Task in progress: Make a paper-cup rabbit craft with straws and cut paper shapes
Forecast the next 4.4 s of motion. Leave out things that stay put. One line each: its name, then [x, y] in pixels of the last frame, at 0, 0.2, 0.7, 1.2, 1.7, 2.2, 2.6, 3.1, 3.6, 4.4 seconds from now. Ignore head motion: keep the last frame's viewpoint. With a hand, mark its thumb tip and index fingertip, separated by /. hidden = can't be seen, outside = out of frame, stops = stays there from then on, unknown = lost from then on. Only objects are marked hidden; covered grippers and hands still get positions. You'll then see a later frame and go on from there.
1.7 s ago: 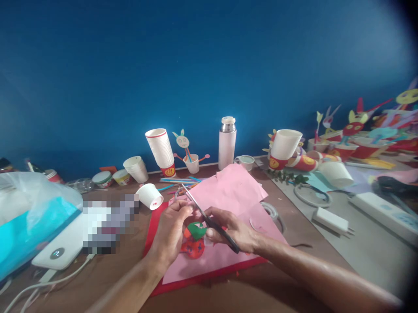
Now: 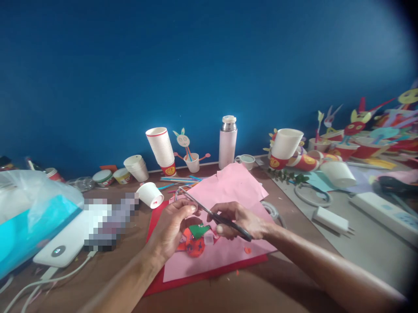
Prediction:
black-handled scissors: [214, 217] [216, 217] [223, 206] [216, 206] [217, 203] [222, 199] [223, 200] [224, 201] [218, 200] [221, 215]
small pink paper piece: [198, 210] [199, 210] [201, 213] [213, 226] [213, 224] [212, 218] [211, 217] [211, 218] [205, 216] [203, 210]
left hand: [197, 208]/[195, 208] [196, 209]/[196, 208] [201, 211]/[200, 214] [216, 228]/[214, 237] [216, 227]/[216, 234] [213, 217]/[213, 223] [212, 215]/[211, 221] [211, 215]/[210, 221] [205, 214]/[203, 220] [201, 211]/[202, 214]
right hand: [216, 230]/[211, 225] [217, 230]/[212, 225] [225, 217]/[218, 211] [216, 227]/[211, 211] [218, 222]/[213, 206] [215, 216]/[217, 202] [215, 214]/[217, 202] [215, 214]/[216, 202] [214, 213]/[212, 204] [229, 230]/[217, 224]

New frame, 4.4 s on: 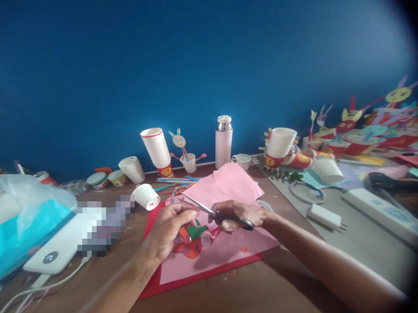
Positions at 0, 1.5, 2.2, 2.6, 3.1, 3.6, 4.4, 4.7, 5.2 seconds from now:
black-handled scissors: [216, 216] [221, 217] [228, 219] [232, 214] [229, 178] [209, 203] [214, 197] [215, 197] [210, 204]
small pink paper piece: [198, 211] [200, 216] [206, 223] [207, 221] [197, 211] [207, 224] [207, 217] [207, 215] [200, 212]
left hand: [197, 212]/[197, 215] [199, 218]/[201, 219] [206, 224]/[208, 226] [207, 222]/[206, 228] [196, 210]/[195, 218] [210, 222]/[206, 230] [208, 218]/[209, 221] [208, 215]/[209, 219] [200, 212]/[197, 216]
right hand: [224, 230]/[213, 224] [232, 236]/[222, 225] [242, 240]/[226, 224] [243, 230]/[231, 218] [228, 189]/[226, 181] [211, 223]/[206, 208] [211, 217]/[211, 200] [210, 217]/[211, 200] [211, 214]/[207, 212]

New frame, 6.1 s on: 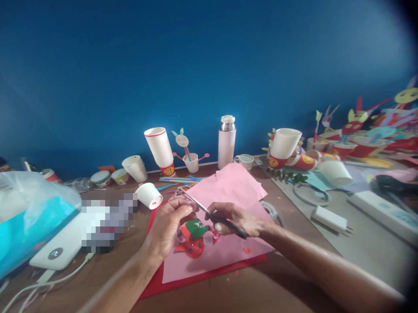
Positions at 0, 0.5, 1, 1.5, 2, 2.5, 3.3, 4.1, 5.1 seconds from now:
black-handled scissors: [212, 215] [213, 215] [213, 216] [215, 216] [217, 215] [222, 212] [242, 176] [270, 185] [276, 196]
left hand: [194, 207]/[192, 207] [194, 208]/[194, 209] [194, 208]/[194, 209] [196, 209]/[197, 210] [197, 211]/[198, 211] [198, 211]/[199, 214] [191, 202]/[192, 203] [192, 203]/[193, 207] [192, 204]/[193, 209]
right hand: [216, 230]/[208, 222] [217, 230]/[210, 224] [216, 229]/[211, 223] [218, 230]/[213, 223] [221, 233]/[216, 222] [228, 228]/[222, 217] [248, 186]/[244, 178] [277, 193]/[276, 189] [201, 202]/[200, 206]

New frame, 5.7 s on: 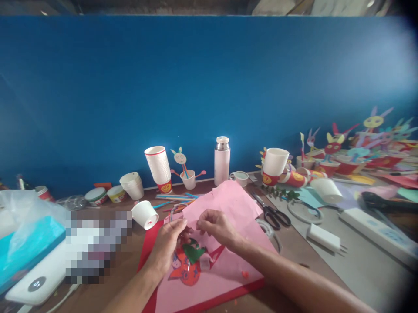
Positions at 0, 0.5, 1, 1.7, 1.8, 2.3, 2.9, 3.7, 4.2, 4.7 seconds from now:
white paper cup with straws: [145, 215] [145, 215] [145, 215] [145, 215] [145, 215] [147, 217] [189, 209] [210, 221] stops
small pink paper piece: [187, 222] [178, 215] [180, 220] hidden hidden hidden hidden hidden hidden hidden
left hand: [188, 219]/[191, 225] [178, 212]/[177, 220] [181, 220]/[184, 225] [141, 202]/[142, 200] [135, 203]/[137, 201] [139, 207]/[139, 213] [172, 223]/[180, 222] [189, 219]/[193, 223] [198, 227]/[198, 236] [197, 230]/[200, 235]
right hand: [199, 222]/[201, 226] [207, 212]/[206, 209] [210, 208]/[210, 212] [208, 210]/[210, 216] [207, 211]/[209, 216] [207, 212]/[209, 217] [209, 207]/[206, 212] [213, 206]/[206, 210] [209, 211]/[203, 221] [210, 210]/[206, 219]

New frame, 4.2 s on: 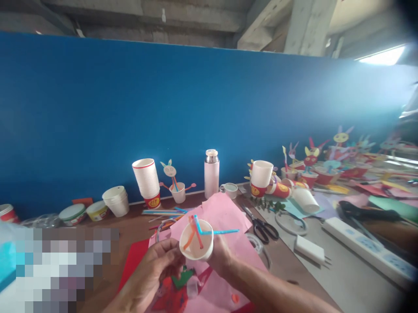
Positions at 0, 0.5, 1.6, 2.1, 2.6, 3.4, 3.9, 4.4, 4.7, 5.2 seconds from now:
white paper cup with straws: [197, 241] [198, 240] [199, 240] [193, 248] [194, 250] [189, 255] [173, 251] [156, 238] [162, 242] [172, 248]
left hand: [185, 247]/[184, 258] [184, 251]/[186, 256] [198, 266]/[191, 240] [198, 265]/[191, 249] [201, 266]/[194, 253] [197, 262]/[190, 246] [181, 242]/[178, 229] [164, 232]/[163, 223] [168, 235]/[170, 229] [179, 243]/[177, 226]

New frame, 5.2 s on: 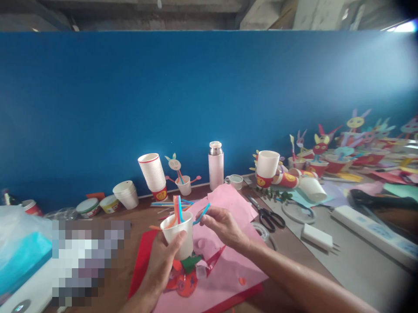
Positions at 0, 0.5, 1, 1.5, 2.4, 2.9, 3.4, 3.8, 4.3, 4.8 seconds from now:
white paper cup with straws: [179, 235] [183, 238] [186, 239] [189, 239] [186, 234] [189, 233] [199, 219] stops
left hand: [186, 231]/[183, 216] [193, 240]/[187, 222] [197, 244]/[190, 229] [196, 248]/[196, 230] [192, 240]/[189, 222] [197, 241]/[188, 217] [188, 235]/[185, 218] [187, 235]/[185, 233] [185, 237]/[185, 233] [182, 237]/[185, 235]
right hand: [203, 216]/[198, 221] [202, 218]/[198, 222] [202, 220]/[197, 224] [203, 217]/[198, 222] [207, 212]/[199, 211] [194, 247]/[195, 213] [200, 226]/[201, 204] [200, 231]/[204, 201] [201, 229]/[198, 212] [202, 233]/[199, 208]

